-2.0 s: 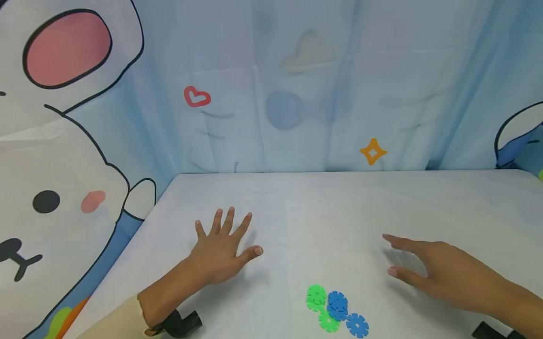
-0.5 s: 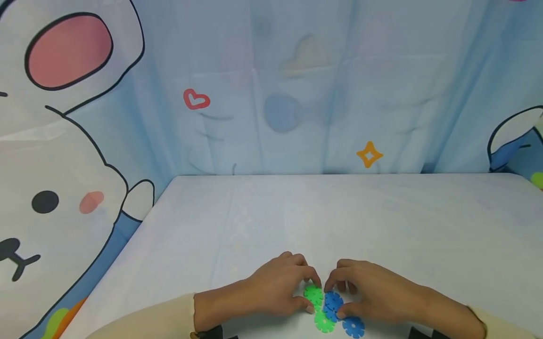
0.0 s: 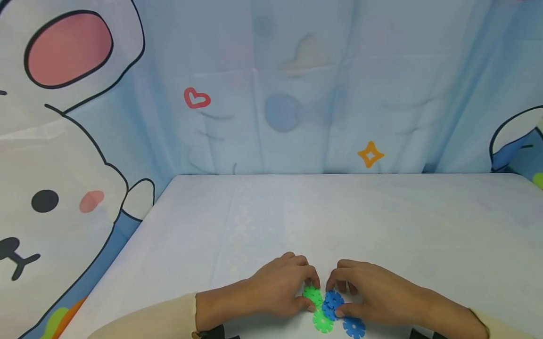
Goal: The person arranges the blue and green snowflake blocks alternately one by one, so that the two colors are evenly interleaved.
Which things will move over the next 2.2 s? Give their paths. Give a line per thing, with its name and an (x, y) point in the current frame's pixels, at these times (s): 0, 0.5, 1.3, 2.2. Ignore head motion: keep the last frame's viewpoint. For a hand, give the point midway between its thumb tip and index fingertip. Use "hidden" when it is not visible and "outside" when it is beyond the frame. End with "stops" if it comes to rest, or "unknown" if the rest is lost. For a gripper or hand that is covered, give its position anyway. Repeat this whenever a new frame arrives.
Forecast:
green snowflake block: (311, 295) (310, 291) (308, 285) (292, 233)
blue snowflake block: (333, 300) (334, 297) (333, 292) (314, 232)
left hand: (330, 296) (328, 288) (325, 283) (309, 232)
right hand: (342, 299) (342, 295) (340, 291) (326, 233)

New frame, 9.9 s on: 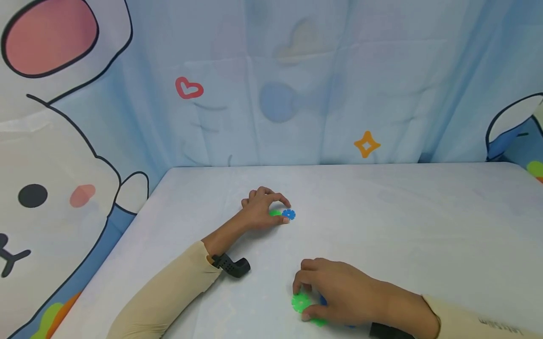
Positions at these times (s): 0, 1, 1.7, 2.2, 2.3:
green snowflake block: (301, 302) (301, 312) (303, 314) (306, 278) (306, 260)
right hand: (312, 304) (312, 314) (312, 315) (315, 279) (315, 266)

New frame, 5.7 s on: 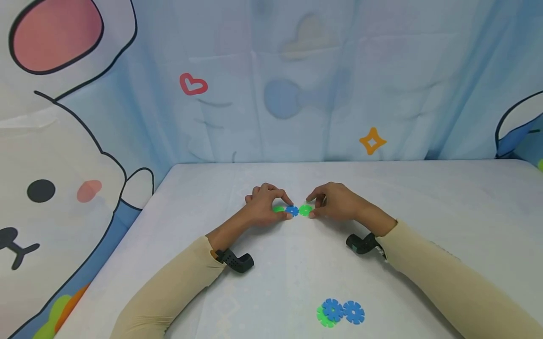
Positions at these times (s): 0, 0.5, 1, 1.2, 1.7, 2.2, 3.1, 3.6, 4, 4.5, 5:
blue snowflake block: (333, 310) (333, 310) (333, 310) (333, 310) (333, 310) (333, 310) (330, 308) (329, 309) (327, 302) (327, 303) (326, 288)
left hand: (306, 209) (306, 209) (308, 209) (310, 209) (315, 209) stops
right hand: (322, 208) (324, 210) (323, 210) (324, 206) (334, 230) (341, 291) (340, 309) (338, 310) (338, 302) (337, 302) (336, 286)

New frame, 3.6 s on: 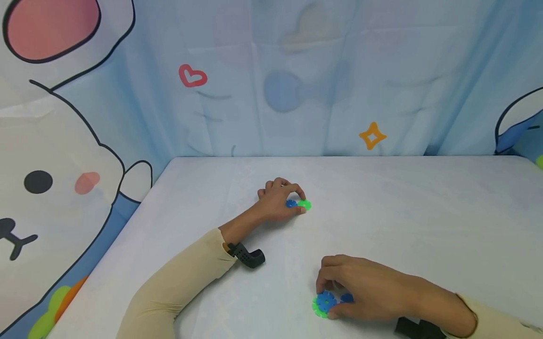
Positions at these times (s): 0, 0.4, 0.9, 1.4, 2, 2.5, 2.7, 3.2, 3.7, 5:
blue snowflake block: (327, 301) (324, 295) (325, 296) (323, 281) (330, 230) (322, 212) (321, 204) (319, 202) stops
right hand: (336, 302) (336, 294) (335, 295) (334, 279) (341, 231) (333, 211) (333, 204) stops

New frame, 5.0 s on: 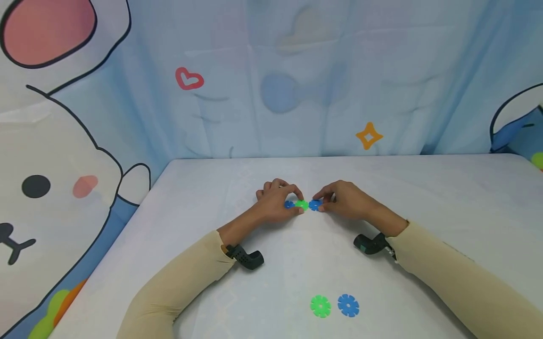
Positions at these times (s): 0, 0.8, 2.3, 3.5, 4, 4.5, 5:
green snowflake block: (320, 306) (320, 306) (320, 306) (319, 302) (317, 305) (320, 306) (322, 269)
left hand: (316, 203) (318, 204) (327, 203) stops
right hand: (331, 202) (331, 203) (327, 305) (330, 303) (327, 305) (330, 307) (332, 268)

